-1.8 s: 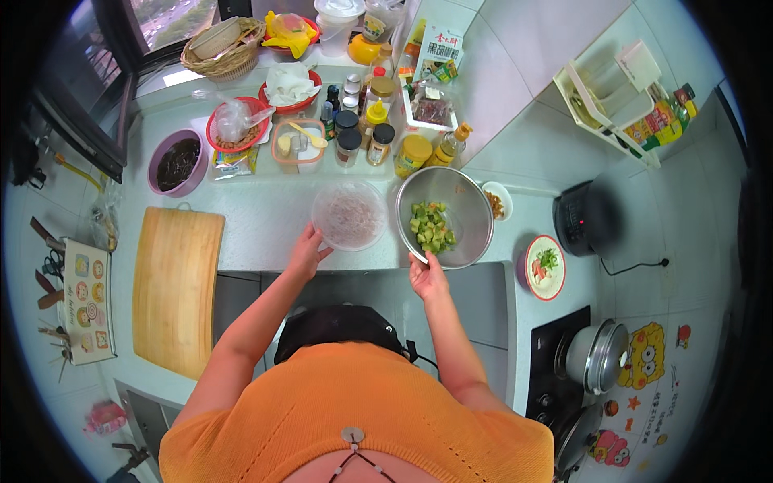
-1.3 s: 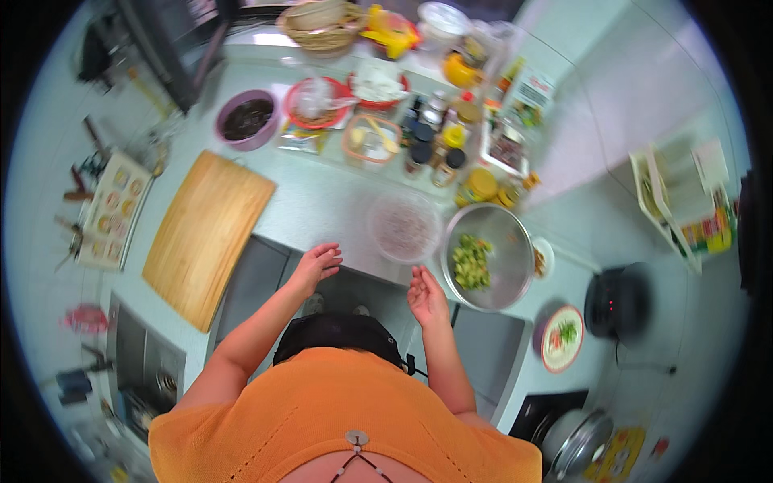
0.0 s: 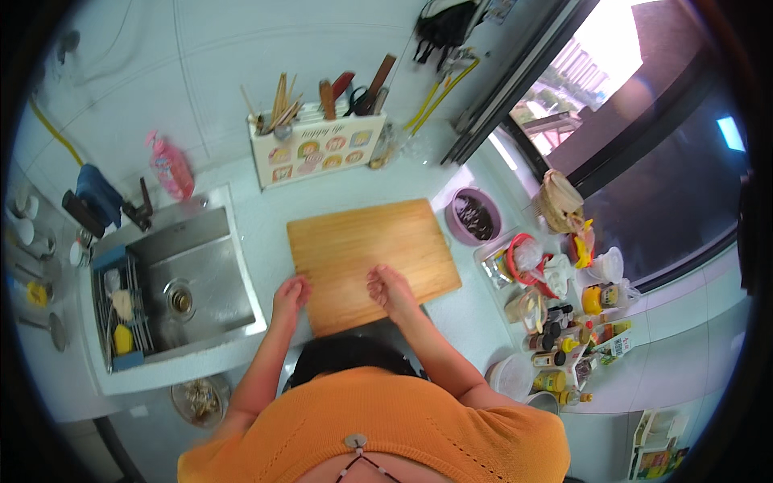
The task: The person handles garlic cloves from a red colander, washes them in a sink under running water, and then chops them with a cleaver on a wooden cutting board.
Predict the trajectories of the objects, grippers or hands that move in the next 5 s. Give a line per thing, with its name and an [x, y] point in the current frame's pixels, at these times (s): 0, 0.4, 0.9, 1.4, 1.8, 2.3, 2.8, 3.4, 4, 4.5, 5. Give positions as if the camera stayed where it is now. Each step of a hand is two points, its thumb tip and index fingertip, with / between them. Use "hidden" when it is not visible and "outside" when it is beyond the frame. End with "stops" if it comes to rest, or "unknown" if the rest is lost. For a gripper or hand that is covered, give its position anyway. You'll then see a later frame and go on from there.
left hand: [298, 285]/[303, 279] [314, 292]/[318, 287] [320, 300]/[321, 294] [322, 300]/[323, 295] [318, 301]/[318, 295] [363, 287]/[366, 283] [419, 283]/[422, 281] [449, 285]/[451, 283] [459, 291]/[461, 288] [462, 295]/[464, 293] [435, 296]/[438, 294]
right hand: [381, 266]/[374, 272] [376, 275]/[369, 279] [386, 303]/[387, 295] [385, 299]/[384, 292] [384, 301]/[383, 296] [445, 315]/[445, 307] [512, 310]/[513, 305] [549, 286]/[554, 272] [578, 282]/[585, 278] [554, 296]/[559, 289] [478, 351]/[484, 344]

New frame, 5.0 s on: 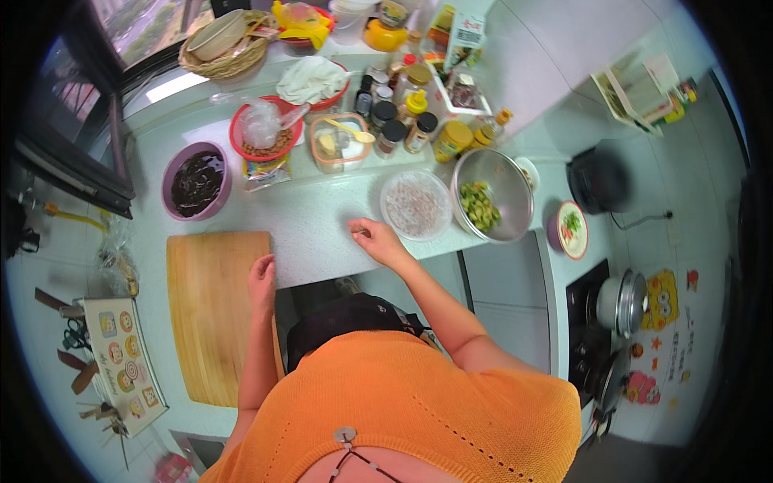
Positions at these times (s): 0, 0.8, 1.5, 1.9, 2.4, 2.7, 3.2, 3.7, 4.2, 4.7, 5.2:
red-rimmed plate with chopped scallions and chili: [571, 229] [571, 229] [571, 229] [571, 229] [570, 228] [567, 229] [595, 236] [578, 234] [567, 230] stops
left hand: [273, 264]/[273, 256] [259, 267]/[253, 254] [274, 262]/[274, 253] [329, 257]/[329, 247] [482, 231]/[483, 224] [488, 234]/[489, 228] [486, 237]/[487, 231] [484, 239]/[484, 233] [461, 240]/[461, 233] [385, 232]/[385, 223] [279, 219]/[280, 210]
right hand: [355, 236]/[352, 220] [388, 242]/[398, 220] [434, 254]/[435, 242] [502, 248]/[498, 246] [561, 247]/[553, 253] [560, 249]/[555, 253] [593, 259]/[589, 257] [579, 256]/[576, 254] [558, 247]/[548, 248] [534, 195]/[526, 201] [374, 144]/[368, 146]

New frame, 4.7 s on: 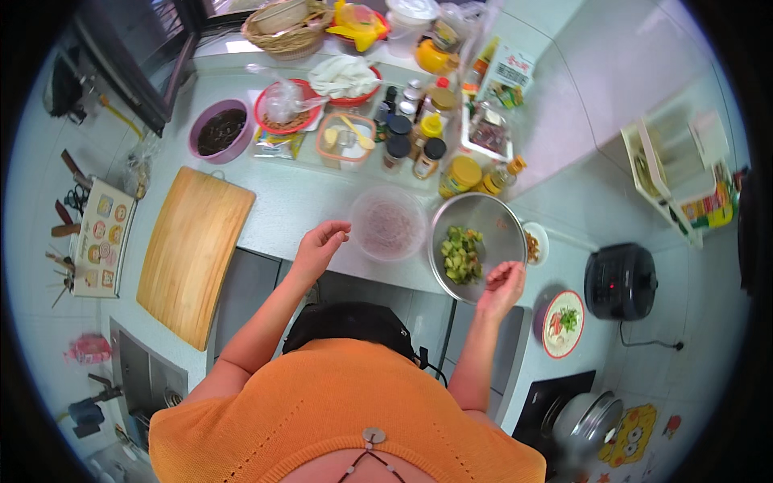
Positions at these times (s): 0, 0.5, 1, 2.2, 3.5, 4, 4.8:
white cloth: [342, 77] [342, 77] [332, 76] [349, 71] [313, 61] stops
wicker basket holding a small strainer and packets: [287, 25] [287, 25] [287, 25] [287, 25] [287, 25] [291, 11] [314, 50]
red and beige colander of garlic: hidden [296, 56] [296, 56] [296, 56] [296, 56] [296, 56] [301, 40]
left hand: [342, 235]/[348, 227] [260, 184]/[266, 178] [254, 152]/[257, 144] [284, 127]/[288, 104] [270, 103]/[269, 89] [249, 104]/[252, 98] [283, 47]/[284, 59]
right hand: [522, 264]/[511, 267] [363, 148]/[359, 149] [332, 99]/[341, 62] [368, 71]/[377, 64] [314, 56]/[318, 36] [313, 36]/[320, 26] [353, 106]/[358, 91]

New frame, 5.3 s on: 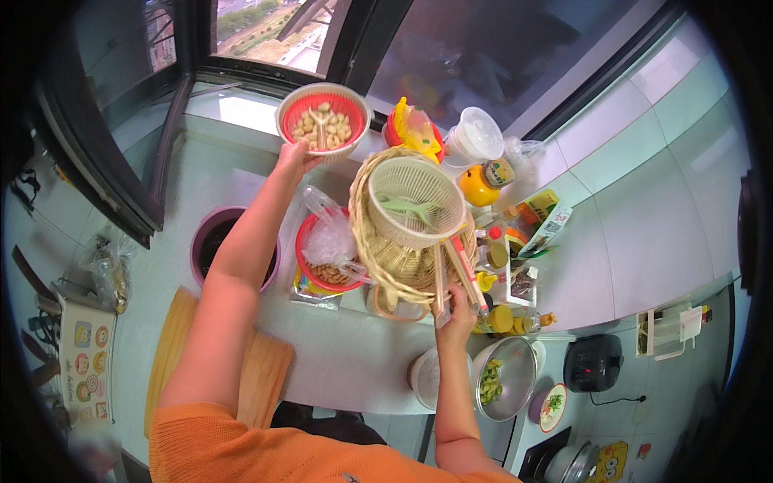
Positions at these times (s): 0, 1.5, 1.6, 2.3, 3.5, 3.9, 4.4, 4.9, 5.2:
wicker basket holding a small strainer and packets: [413, 225] [329, 142] [329, 142] [281, 150] [230, 236] stops
red and beige colander of garlic: [322, 121] [253, 239] [253, 238] [192, 302] [202, 355] [307, 380] [340, 369] [336, 360] [337, 358]
peeler with wooden handle: [320, 127] [254, 243] [254, 242] [192, 305] [201, 359] [302, 385] [361, 380] [388, 380] [395, 374]
left hand: [308, 141]/[310, 135] [238, 281]/[230, 264] [239, 279]/[231, 263] [188, 353]/[179, 334] [211, 397]/[192, 374] [288, 414]/[254, 375] [315, 389]/[300, 363] [314, 382]/[302, 363] [316, 383]/[305, 364]
right hand: [437, 300]/[447, 286] [352, 188]/[361, 177] [352, 188]/[361, 176] [310, 198]/[319, 184] [308, 333]/[302, 314] [331, 393]/[327, 383] [352, 391]/[358, 382] [372, 393]/[382, 379] [379, 393]/[388, 375]

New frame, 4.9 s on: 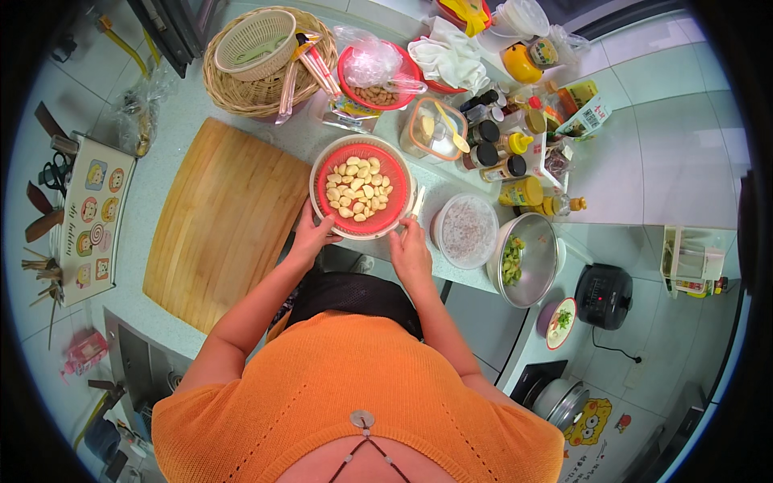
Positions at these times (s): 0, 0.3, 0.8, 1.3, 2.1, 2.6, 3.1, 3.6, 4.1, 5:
handful of peeled garlic cloves: hidden hidden hidden hidden [361, 164] [351, 166] [341, 177] [307, 196] [303, 204] [301, 204]
left hand: [333, 214]/[323, 197] [335, 215]/[326, 199] [343, 182]/[349, 159] [353, 177]/[362, 158] [356, 155]/[363, 150] [352, 162]/[354, 153] [337, 155]/[346, 158] [296, 174]/[310, 173] [292, 183]/[308, 179] [286, 184]/[307, 177]
right hand: [392, 235]/[405, 221] [399, 241]/[411, 223] [384, 189]/[383, 175] [369, 175]/[374, 161] [367, 169]/[364, 154] [374, 163]/[370, 147] [374, 183]/[364, 170] [366, 186]/[358, 173] [369, 193]/[367, 178] [362, 176]/[363, 165]

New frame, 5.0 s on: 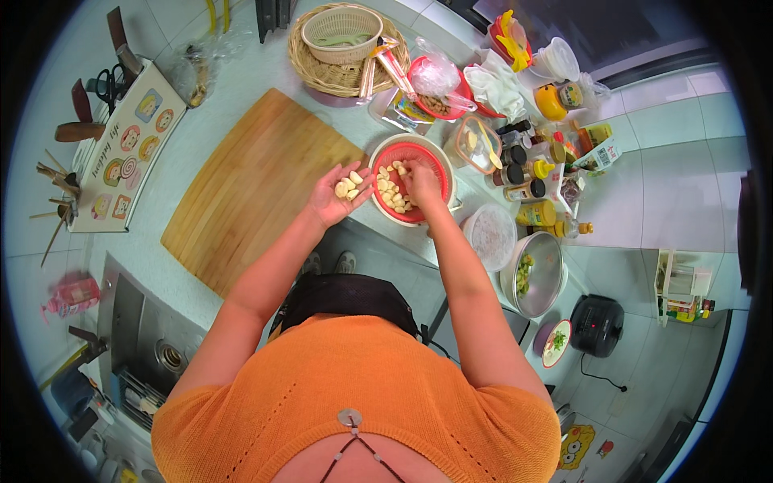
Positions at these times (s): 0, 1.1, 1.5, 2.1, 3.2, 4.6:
handful of peeled garlic cloves: [348, 186] [293, 185] [288, 184] [288, 188] [288, 189] [295, 184]
left hand: [339, 165]/[358, 162] [295, 183]/[291, 167] [291, 185]/[283, 168] [283, 178]/[284, 167] [282, 177]/[278, 173] [300, 186]/[292, 165]
right hand: [404, 174]/[406, 164] [300, 193]/[294, 173] [353, 188]/[346, 174] [442, 211]/[441, 204] [432, 213]/[453, 201] [426, 211]/[424, 210]

